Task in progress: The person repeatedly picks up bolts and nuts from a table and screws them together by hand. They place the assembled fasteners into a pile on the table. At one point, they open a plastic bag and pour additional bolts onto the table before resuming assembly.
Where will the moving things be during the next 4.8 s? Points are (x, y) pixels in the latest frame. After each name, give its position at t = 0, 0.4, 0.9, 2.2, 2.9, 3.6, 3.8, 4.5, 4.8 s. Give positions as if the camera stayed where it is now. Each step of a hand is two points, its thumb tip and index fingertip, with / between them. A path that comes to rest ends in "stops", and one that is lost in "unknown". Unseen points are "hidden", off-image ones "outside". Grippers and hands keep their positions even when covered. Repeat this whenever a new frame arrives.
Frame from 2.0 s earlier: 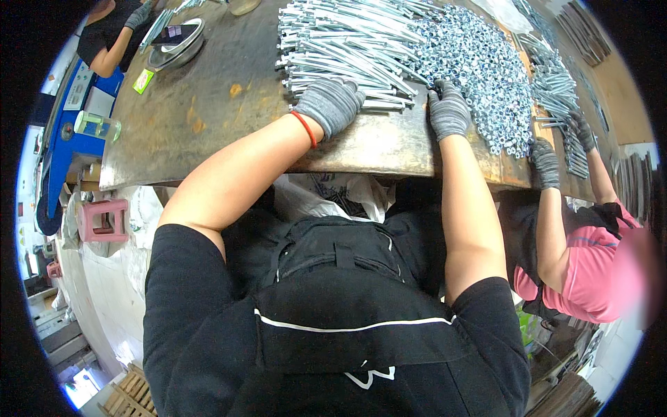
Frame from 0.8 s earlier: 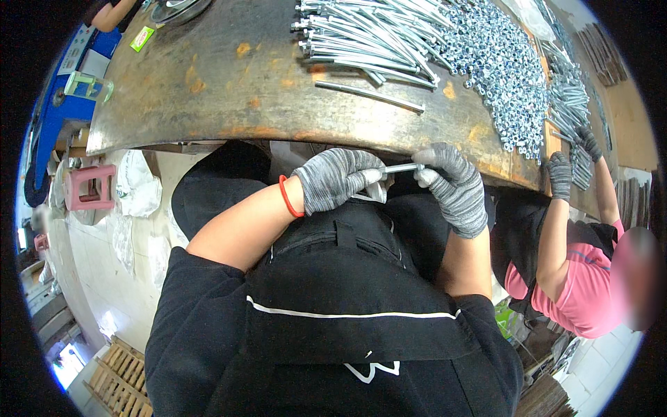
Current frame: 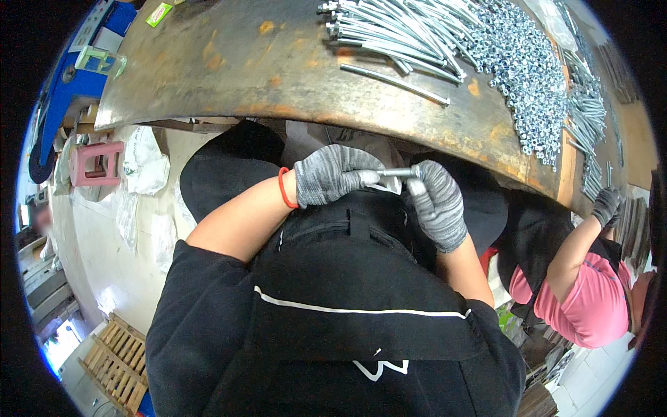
long silver bolt: (396, 82) (396, 82) (396, 82) (422, 155) (376, 93) (372, 212) (347, 198) (356, 194) (346, 170)
left hand: (375, 184)/(380, 174) (379, 191)/(381, 185) (354, 184)/(345, 180) (419, 161)/(428, 153) (386, 126)/(397, 123) (380, 212)/(375, 220) (381, 207)/(379, 202) (385, 202)/(383, 198) (382, 186)/(379, 177)
right hand: (410, 184)/(410, 175) (401, 199)/(402, 207) (467, 148)/(471, 139) (457, 163)/(457, 146) (430, 175)/(415, 120) (401, 216)/(402, 202) (402, 200)/(403, 199) (403, 207)/(404, 195) (398, 194)/(395, 198)

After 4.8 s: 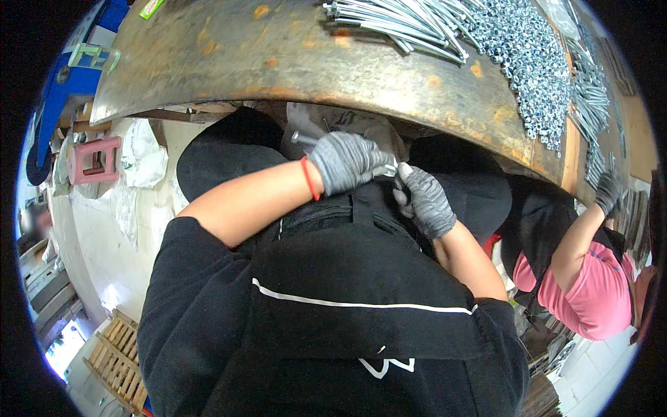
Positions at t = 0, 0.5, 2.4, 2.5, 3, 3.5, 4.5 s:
long silver bolt: hidden hidden (373, 140) (401, 150) (382, 153) (350, 156) hidden
left hand: (382, 169)/(378, 160) (380, 174)/(374, 164) (409, 145)/(405, 143) (412, 158)/(412, 149) (388, 157)/(394, 150) (375, 173)/(381, 168) (342, 63)/(342, 50)
right hand: (398, 176)/(396, 181) (476, 134)/(478, 127) (431, 136)/(434, 136) (446, 130)/(432, 141) (405, 154)/(409, 134) (400, 167)/(408, 196) (497, 102)/(502, 103)

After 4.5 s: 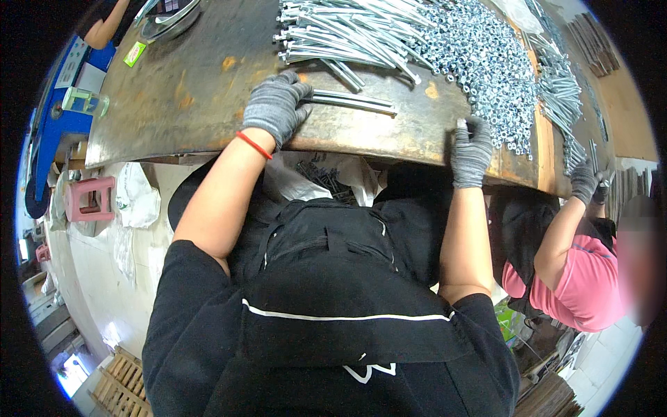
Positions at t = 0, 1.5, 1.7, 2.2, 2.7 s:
long silver bolt: (342, 103) (346, 174) (353, 180) (325, 177) hidden
left hand: (306, 106)/(305, 94) (362, 183)/(368, 182) (364, 189)/(370, 177) (338, 188)/(343, 176) (346, 178)/(340, 173)
right hand: (459, 121)/(465, 120) (380, 173)/(384, 164) (381, 160)/(389, 171) (358, 183)/(360, 161) (391, 182)/(396, 169)

